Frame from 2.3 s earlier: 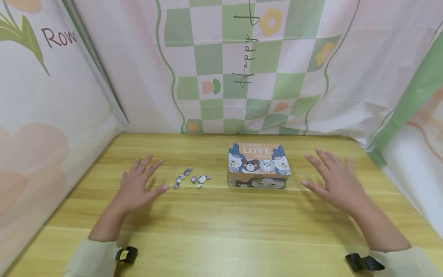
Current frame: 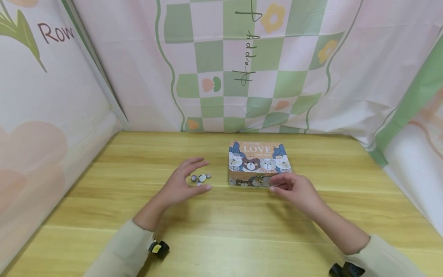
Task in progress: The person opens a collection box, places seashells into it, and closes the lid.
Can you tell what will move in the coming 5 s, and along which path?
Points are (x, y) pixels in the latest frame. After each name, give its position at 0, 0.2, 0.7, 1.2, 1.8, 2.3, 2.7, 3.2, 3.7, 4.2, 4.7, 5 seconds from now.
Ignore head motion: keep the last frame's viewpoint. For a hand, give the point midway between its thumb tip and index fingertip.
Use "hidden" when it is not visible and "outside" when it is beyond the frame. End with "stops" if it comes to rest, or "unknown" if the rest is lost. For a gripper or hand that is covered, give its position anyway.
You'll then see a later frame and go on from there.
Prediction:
left hand: (219, 174) (224, 174) (234, 174) (241, 171) (244, 169) (244, 169) (243, 169) (244, 171) (245, 167) (245, 160) (245, 155) (245, 151)
right hand: (280, 185) (278, 186) (274, 187) (272, 186) (270, 187) (270, 185) (269, 184) (271, 179) (272, 176) (276, 171) (280, 171) (291, 167)

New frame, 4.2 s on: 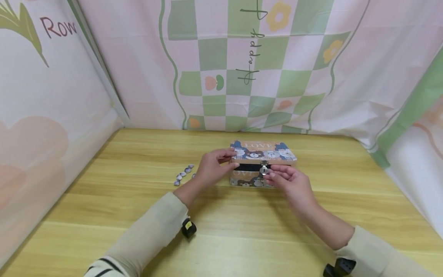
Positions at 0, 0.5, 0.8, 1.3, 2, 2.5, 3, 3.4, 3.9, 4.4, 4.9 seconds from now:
left hand: (248, 160) (247, 154) (247, 150) (247, 147) (244, 146) (243, 142) (241, 140) (243, 141) (243, 147) (243, 150) (240, 150)
right hand: (278, 171) (282, 171) (294, 167) (304, 154) (303, 144) (301, 135) (296, 140) (295, 141) (293, 147) (293, 150) (297, 152)

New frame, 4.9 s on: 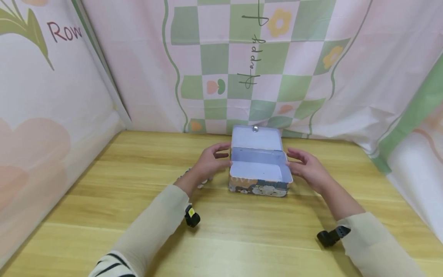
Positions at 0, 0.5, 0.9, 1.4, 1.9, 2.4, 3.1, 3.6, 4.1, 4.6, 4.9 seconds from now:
small gray seashell: (177, 186) (177, 186) (177, 186) (177, 186) (177, 186) (177, 186) (177, 186) (178, 187) (179, 184) (185, 176) (191, 173)
left hand: (240, 153) (233, 156) (226, 160) (212, 165) (200, 169) (189, 175) (186, 186) (188, 188) (190, 185) (196, 176) (202, 173)
right hand: (296, 156) (299, 165) (299, 167) stops

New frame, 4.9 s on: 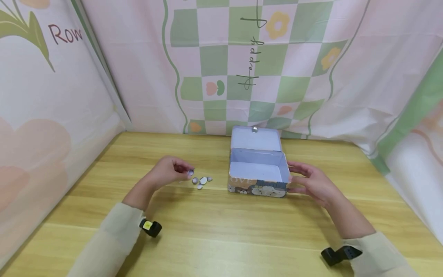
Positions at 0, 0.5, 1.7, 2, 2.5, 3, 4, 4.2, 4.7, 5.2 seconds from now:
small gray seashell: (190, 174) (207, 166) (248, 152) (251, 152) (247, 159) (257, 176) stops
left hand: (201, 173) (219, 167) (258, 153) (261, 152) (260, 153) (259, 147) (233, 150) (226, 153) (205, 161) (194, 166)

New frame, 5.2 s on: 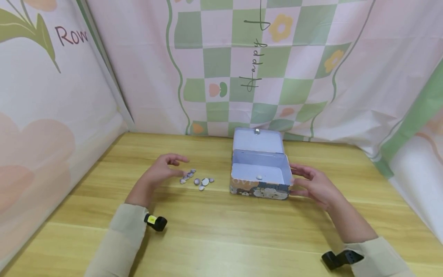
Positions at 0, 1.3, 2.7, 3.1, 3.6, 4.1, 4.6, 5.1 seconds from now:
small whitish seashell: (183, 181) (182, 181) (188, 173) (194, 168) (206, 163) (218, 157) (231, 153) (242, 153)
left hand: (196, 167) (192, 181) (197, 173) (204, 169) (215, 163) (227, 157) (240, 154) (251, 153)

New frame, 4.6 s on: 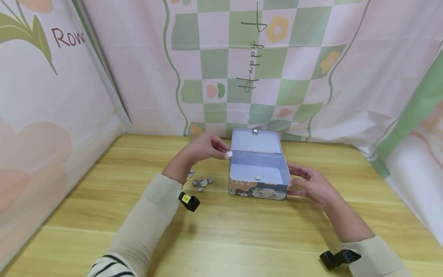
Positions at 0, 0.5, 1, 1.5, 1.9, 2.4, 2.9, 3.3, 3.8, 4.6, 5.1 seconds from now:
small whitish seashell: (229, 154) (240, 153) (249, 153) (251, 151) (248, 153) (243, 173) stops
left hand: (238, 155) (250, 154) (258, 154) (259, 152) (256, 155) (257, 153) (252, 147) (242, 149) (222, 155) (199, 165) (192, 171)

